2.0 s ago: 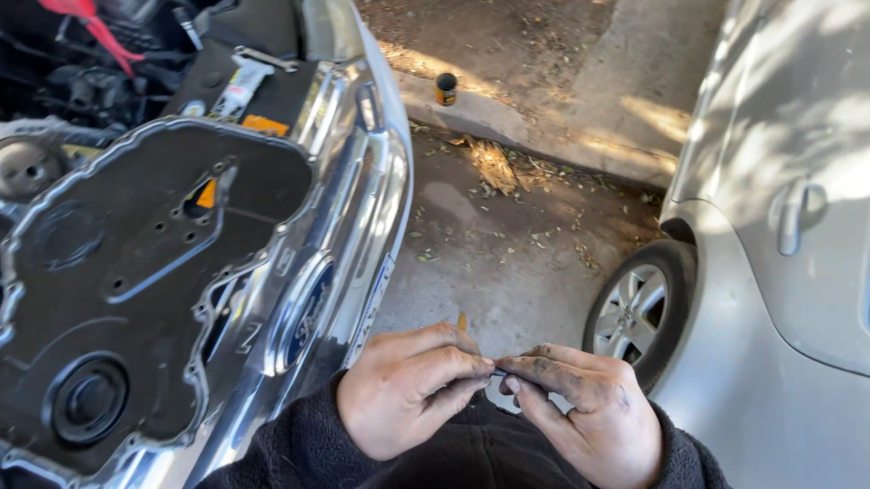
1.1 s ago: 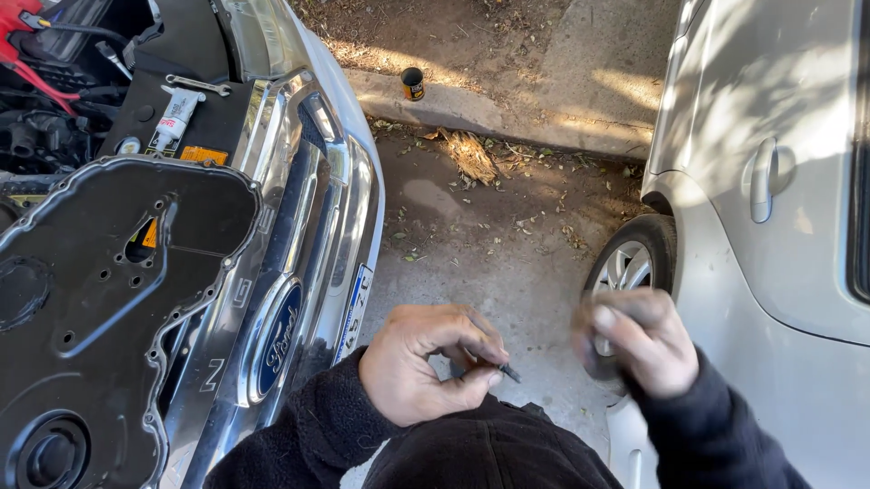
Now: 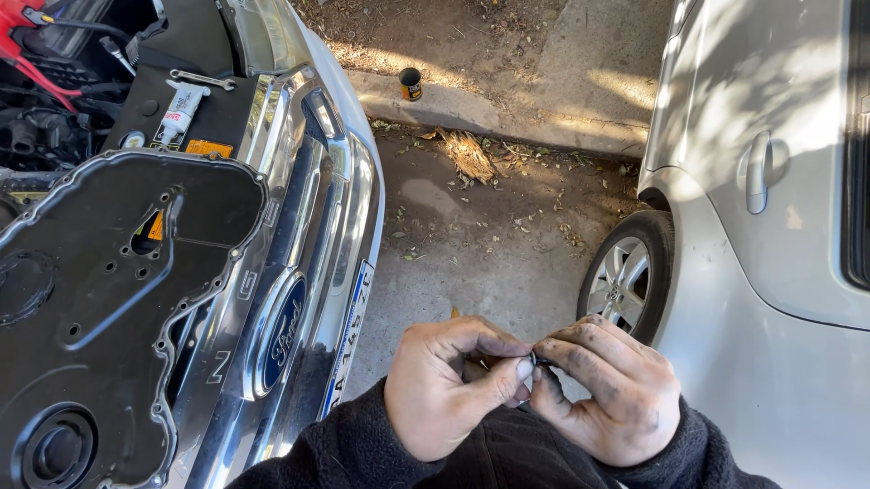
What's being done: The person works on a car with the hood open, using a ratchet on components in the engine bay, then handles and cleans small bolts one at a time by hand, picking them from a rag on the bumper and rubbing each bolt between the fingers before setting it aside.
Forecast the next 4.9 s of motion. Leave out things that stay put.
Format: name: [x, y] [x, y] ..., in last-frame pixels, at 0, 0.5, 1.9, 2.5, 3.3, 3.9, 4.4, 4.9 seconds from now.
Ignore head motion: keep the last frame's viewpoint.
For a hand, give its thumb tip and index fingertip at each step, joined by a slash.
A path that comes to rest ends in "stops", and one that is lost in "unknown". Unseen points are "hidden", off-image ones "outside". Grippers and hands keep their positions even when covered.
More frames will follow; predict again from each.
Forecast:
small dark flanged bolt: [536, 359] [536, 359] [526, 361] [518, 354] [539, 367] [544, 369] [517, 356] hidden
left hand: [522, 374]/[524, 366] [518, 374]/[515, 361] [525, 372]/[515, 368] [506, 339]/[500, 363] [529, 365]/[518, 369] [530, 373]/[520, 378] [506, 352]/[500, 371] [518, 380]/[507, 392]
right hand: [533, 369]/[540, 352] [549, 389]/[536, 361] [527, 377]/[527, 353] [549, 345]/[543, 325] [545, 387]/[540, 360] [530, 381]/[539, 353] [526, 376]/[532, 358] [574, 333]/[540, 340]

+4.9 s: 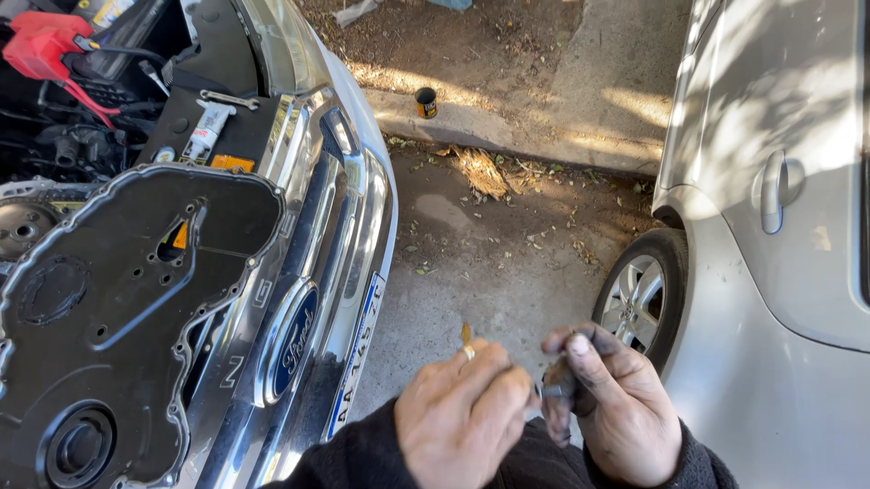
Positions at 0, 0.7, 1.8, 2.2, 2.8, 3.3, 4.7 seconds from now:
small dark flanged bolt: hidden hidden hidden hidden hidden outside [470, 397]
left hand: [528, 386]/[517, 397] [443, 479]/outside outside outside outside outside [455, 410]/[456, 399]

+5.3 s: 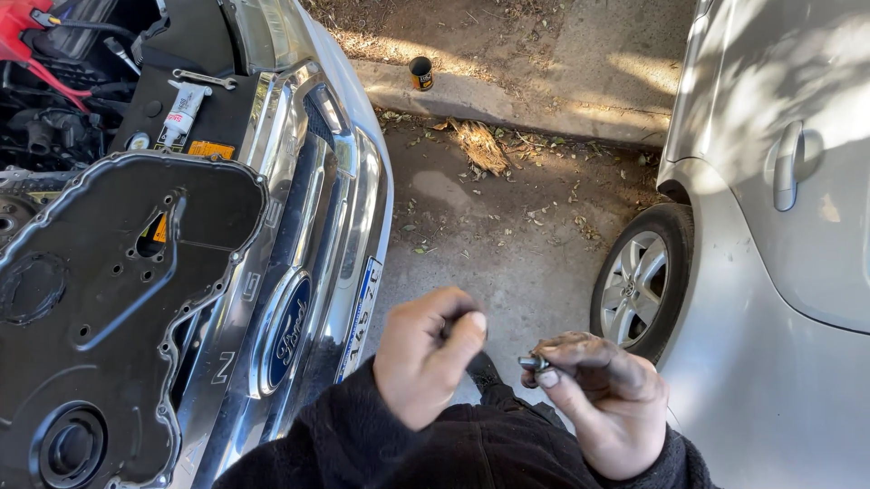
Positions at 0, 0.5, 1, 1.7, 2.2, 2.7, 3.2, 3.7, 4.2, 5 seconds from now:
small dark flanged bolt: [534, 363] [539, 357] [534, 330] [470, 371] hidden hidden hidden hidden hidden hidden
left hand: [482, 333]/[478, 340] [526, 373]/[528, 356] [471, 372]/[475, 352] [434, 405]/[430, 400] outside outside outside outside outside outside/[213, 484]
right hand: [543, 384]/[549, 367] [556, 369]/[547, 349] [551, 347]/[544, 329] [500, 373]/[488, 352] unknown

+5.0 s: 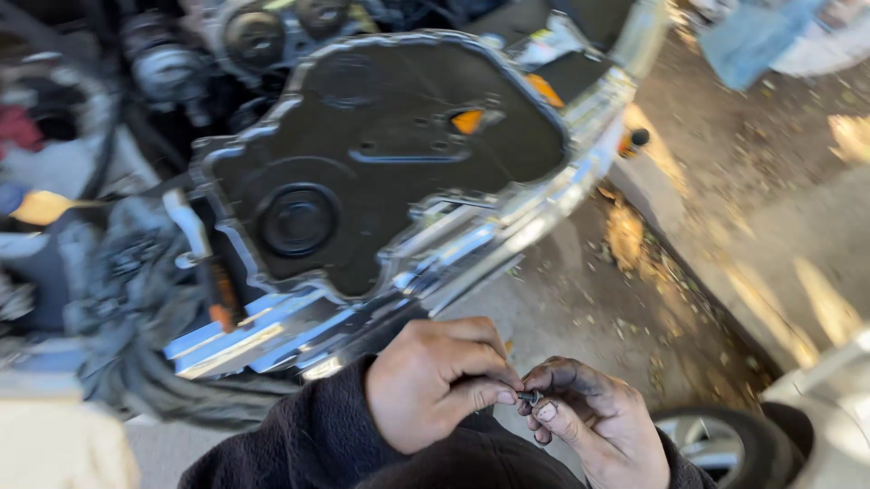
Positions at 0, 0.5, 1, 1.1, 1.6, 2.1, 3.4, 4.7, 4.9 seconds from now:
small dark flanged bolt: [527, 397] [698, 409] [754, 425] [750, 428] [717, 419] [705, 415] [694, 418] [506, 404] [415, 429]
left hand: [506, 398]/[509, 389] [708, 401]/[698, 384] [773, 435]/[791, 417] [763, 433]/[780, 416] [733, 430]/[746, 406] [722, 422]/[728, 399] [684, 421]/[706, 416] [450, 451]/[427, 451] [368, 463]/[363, 441]
right hand: [542, 409]/[529, 389] [704, 427]/[706, 408] [720, 442]/[730, 423] [717, 444]/[736, 423] [693, 433]/[685, 416] [685, 428]/[672, 415] [684, 437]/[680, 417] [521, 414]/[516, 401] [457, 421]/[445, 408]

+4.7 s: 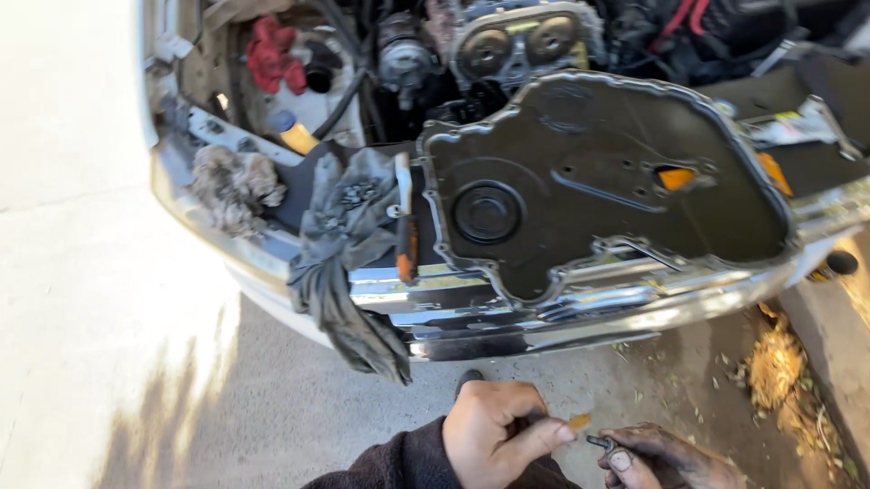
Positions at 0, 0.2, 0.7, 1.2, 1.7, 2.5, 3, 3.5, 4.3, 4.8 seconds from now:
small dark flanged bolt: [602, 443] [521, 419] hidden hidden hidden hidden hidden hidden hidden hidden
small dark flanged bolt: hidden hidden hidden hidden hidden [798, 454] outside outside outside outside
left hand: [570, 448]/[546, 439] [492, 423]/[494, 401] [329, 234]/[326, 236] [346, 222]/[338, 221] [357, 228]/[348, 228] [805, 445]/[835, 432] outside outside outside outside
right hand: [616, 459]/[614, 445] [550, 434]/[541, 416] [500, 384]/[489, 367] [499, 378]/[491, 361] [506, 372]/[503, 356] [768, 480]/[780, 462] outside outside outside outside

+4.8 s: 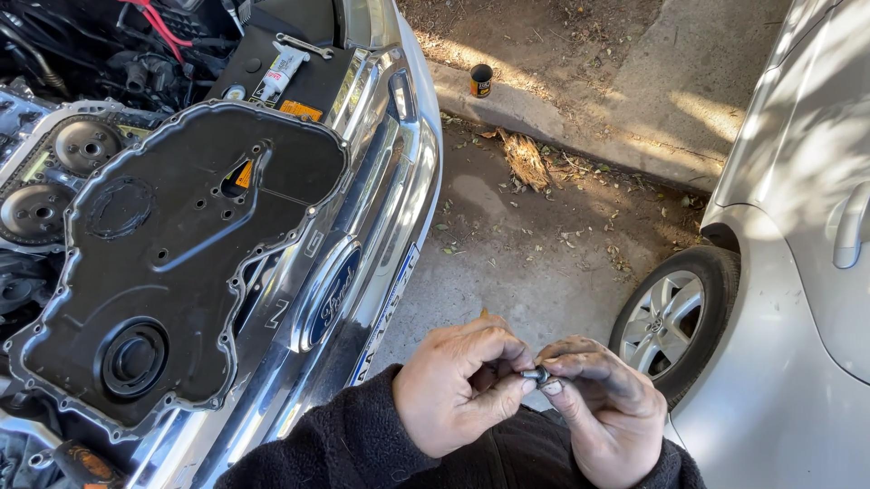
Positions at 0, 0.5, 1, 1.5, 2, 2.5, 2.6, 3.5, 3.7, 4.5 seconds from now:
small dark flanged bolt: [536, 375] [543, 357] [531, 367] [531, 364] [527, 370] [523, 375] [522, 377] [534, 368] [529, 373] [529, 379]
left hand: [526, 390]/[522, 376] [524, 373]/[527, 348] [525, 377]/[529, 358] [522, 379]/[527, 360] [526, 376]/[525, 343] [513, 380]/[512, 355] [509, 382]/[507, 365] [511, 390]/[513, 356] [520, 386]/[522, 362] [513, 393]/[517, 374]
right hand: [544, 389]/[549, 376] [553, 375]/[557, 357] [541, 386]/[550, 371] [542, 379]/[552, 367] [548, 374]/[534, 360] [530, 388]/[530, 374] [529, 393]/[530, 378] [548, 382]/[548, 366] [541, 386]/[546, 373] [541, 398]/[545, 381]

